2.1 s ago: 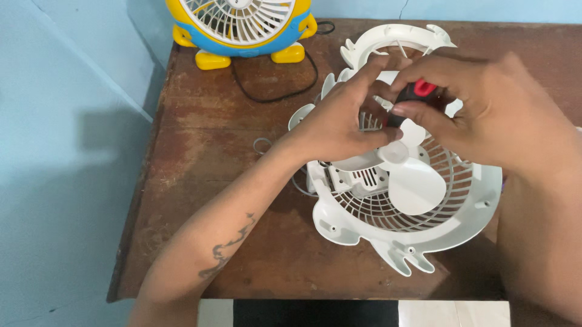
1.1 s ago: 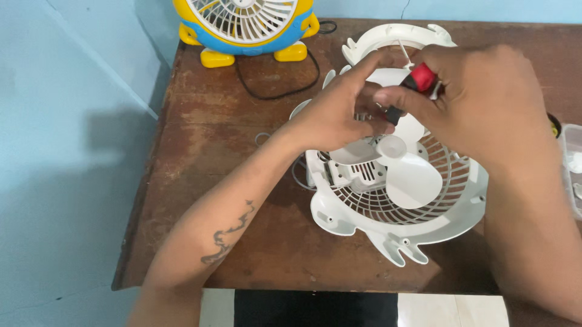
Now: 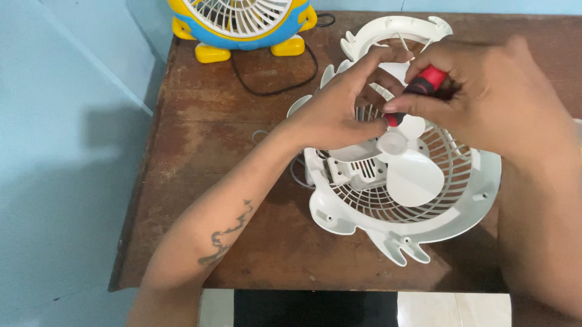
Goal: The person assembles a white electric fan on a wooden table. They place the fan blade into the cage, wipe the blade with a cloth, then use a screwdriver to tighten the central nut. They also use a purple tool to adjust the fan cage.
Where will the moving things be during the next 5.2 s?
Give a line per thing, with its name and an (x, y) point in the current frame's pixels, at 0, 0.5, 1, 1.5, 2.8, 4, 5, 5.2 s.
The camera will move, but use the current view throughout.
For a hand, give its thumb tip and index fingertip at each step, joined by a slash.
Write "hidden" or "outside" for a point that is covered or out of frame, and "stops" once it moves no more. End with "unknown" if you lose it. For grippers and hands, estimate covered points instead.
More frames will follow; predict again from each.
white fan cage with blade: (398, 162) (394, 162) (396, 160) (398, 160) (399, 161) (395, 160) (393, 146) (394, 143)
red and black screwdriver: (415, 92) (397, 99) (393, 89) (413, 87) (396, 100) (397, 90) (416, 108) (436, 107)
left hand: (379, 124)/(403, 55) (382, 127)/(405, 58) (385, 128)/(397, 52) (392, 139)/(399, 56) (376, 134)/(394, 72) (387, 125)/(396, 48) (348, 110)/(305, 69) (343, 124)/(278, 69)
right hand: (394, 106)/(412, 76) (400, 118)/(392, 86) (376, 115)/(379, 66) (388, 98)/(415, 68) (400, 127)/(383, 84) (392, 112)/(390, 82) (398, 127)/(416, 96) (420, 115)/(456, 93)

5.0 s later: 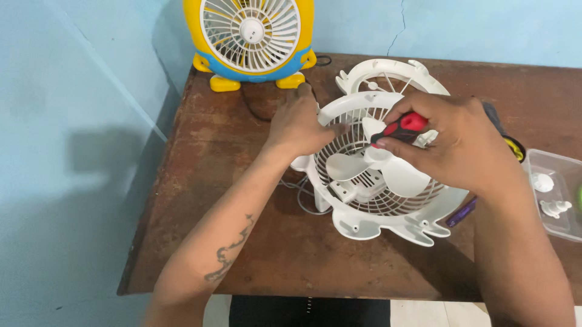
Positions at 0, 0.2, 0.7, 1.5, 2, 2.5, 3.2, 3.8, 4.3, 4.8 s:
white fan cage with blade: (382, 163) (382, 160) (367, 167) (361, 173) (376, 161) (371, 162) (379, 171) (393, 151) (399, 153) (400, 155)
red and black screwdriver: (397, 130) (413, 130) (421, 166) (394, 207) (391, 221) (396, 217) (396, 218) (399, 214) (400, 210) (403, 213)
left hand: (343, 131)/(307, 96) (339, 143)/(284, 96) (323, 130)/(317, 115) (295, 163)/(288, 132) (332, 159)/(298, 128) (319, 159)/(301, 139) (322, 173)/(309, 158) (342, 192)/(361, 176) (336, 199)/(357, 112) (341, 202)/(375, 147)
right hand: (383, 145)/(396, 121) (400, 136)/(428, 120) (414, 169)/(437, 168) (389, 210)/(392, 191) (385, 222)/(395, 206) (389, 220)/(400, 201) (392, 221)/(403, 204) (388, 213)/(405, 201) (390, 204)/(405, 192) (395, 205)/(408, 193)

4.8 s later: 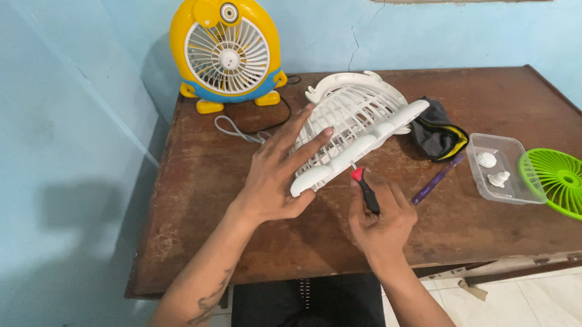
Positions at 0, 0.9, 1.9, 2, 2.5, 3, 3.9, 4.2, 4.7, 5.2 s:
white fan cage with blade: (351, 136) (350, 135) (361, 131) (355, 135) (347, 137) (334, 134) (314, 169) (321, 180) (311, 178) (308, 173)
red and black screwdriver: (365, 187) (361, 178) (372, 177) (370, 182) (361, 183) (349, 163) (340, 168) (327, 154) (311, 134) (302, 124)
left hand: (313, 182)/(330, 131) (312, 182)/(313, 111) (316, 180)/(343, 122) (313, 183)/(312, 101) (306, 183)/(313, 109) (292, 174)/(291, 105) (279, 193)/(267, 144) (269, 167)/(278, 152) (263, 141)/(250, 116) (303, 152)/(287, 107)
right hand: (358, 182)/(366, 170) (354, 177)/(365, 177) (364, 172)/(371, 162) (363, 177)/(379, 160) (354, 180)/(362, 168) (346, 162)/(348, 162) (334, 184)/(328, 165) (314, 167)/(314, 151) (301, 150)/(304, 133) (299, 142)/(289, 122)

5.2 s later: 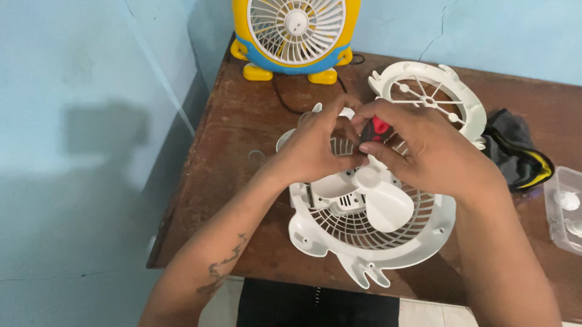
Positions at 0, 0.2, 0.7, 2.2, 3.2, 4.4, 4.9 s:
white fan cage with blade: (368, 191) (370, 191) (366, 192) (370, 191) (412, 179) (405, 168) (410, 168)
red and black screwdriver: (372, 131) (378, 146) (387, 138) (496, 127) (463, 223) stops
purple toothbrush-like tool: (532, 219) (532, 219) (532, 219) hidden (526, 221) (400, 206) (419, 212)
left hand: (367, 164)/(363, 109) (368, 166)/(367, 100) (364, 167)/(372, 115) (356, 180)/(377, 136) (401, 188)/(418, 162) (373, 182)/(394, 151) (375, 190)/(399, 159)
right hand: (370, 155)/(365, 129) (367, 162)/(366, 140) (364, 147)/(384, 134) (503, 123)/(514, 111) (495, 231)/(504, 221) (421, 248)/(404, 208) (455, 256)/(444, 217)

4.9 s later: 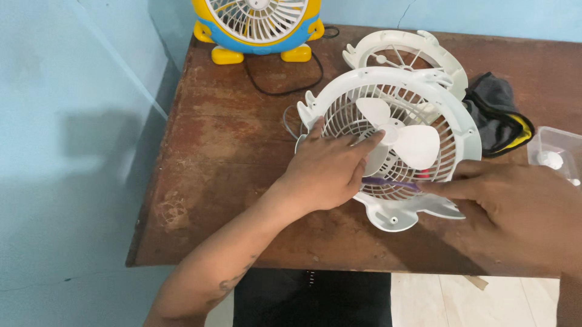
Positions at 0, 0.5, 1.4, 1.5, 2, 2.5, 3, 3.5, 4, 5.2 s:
white fan cage with blade: (389, 141) (394, 142) (386, 120) (384, 119) (383, 118) (388, 118) (400, 123) (399, 126) (405, 135) (415, 134)
purple toothbrush-like tool: (400, 184) (408, 191) (378, 164) (384, 170) (389, 170) (396, 173) (390, 176) (384, 192) (383, 183) (388, 200)
left hand: (355, 167)/(377, 132) (331, 136)/(323, 80) (326, 121)/(330, 60) (325, 121)/(327, 60) (321, 116)/(324, 58) (325, 120)/(328, 60) (337, 139)/(353, 77) (339, 132)/(354, 71) (341, 127)/(360, 71) (335, 146)/(351, 101)
right hand: (440, 226)/(428, 187) (441, 226)/(438, 191) (420, 192)/(400, 165) (423, 191)/(401, 168) (426, 194)/(410, 175) (420, 203)/(414, 180) (401, 181)/(399, 174) (393, 210)/(398, 200) (409, 203)/(394, 182) (416, 229)/(403, 202)

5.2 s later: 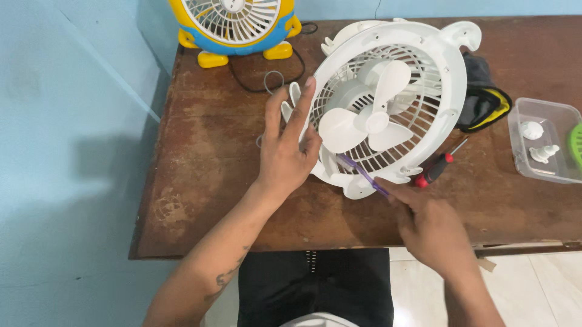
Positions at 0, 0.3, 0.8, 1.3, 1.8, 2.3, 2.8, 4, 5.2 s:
white fan cage with blade: (376, 109) (369, 105) (363, 102) (361, 101) (358, 102) (364, 101) (345, 104) (343, 98) (354, 97)
purple toothbrush-like tool: (366, 176) (339, 171) (331, 167) (332, 160) (331, 158) (334, 154) (333, 152) (339, 161) (328, 156)
left hand: (308, 130)/(311, 84) (303, 136)/(294, 96) (294, 139)/(270, 103) (296, 145)/(266, 119) (292, 143)/(263, 116) (303, 140)/(264, 112) (307, 140)/(252, 113) (323, 173)/(328, 140) (310, 172)/(311, 157)
right hand: (394, 201)/(379, 177) (365, 212)/(349, 176) (340, 213)/(335, 174) (334, 189)/(337, 161) (331, 188)/(338, 166) (333, 187)/(342, 154) (333, 191)/(341, 157) (347, 192)/(344, 163) (331, 200)/(336, 164)

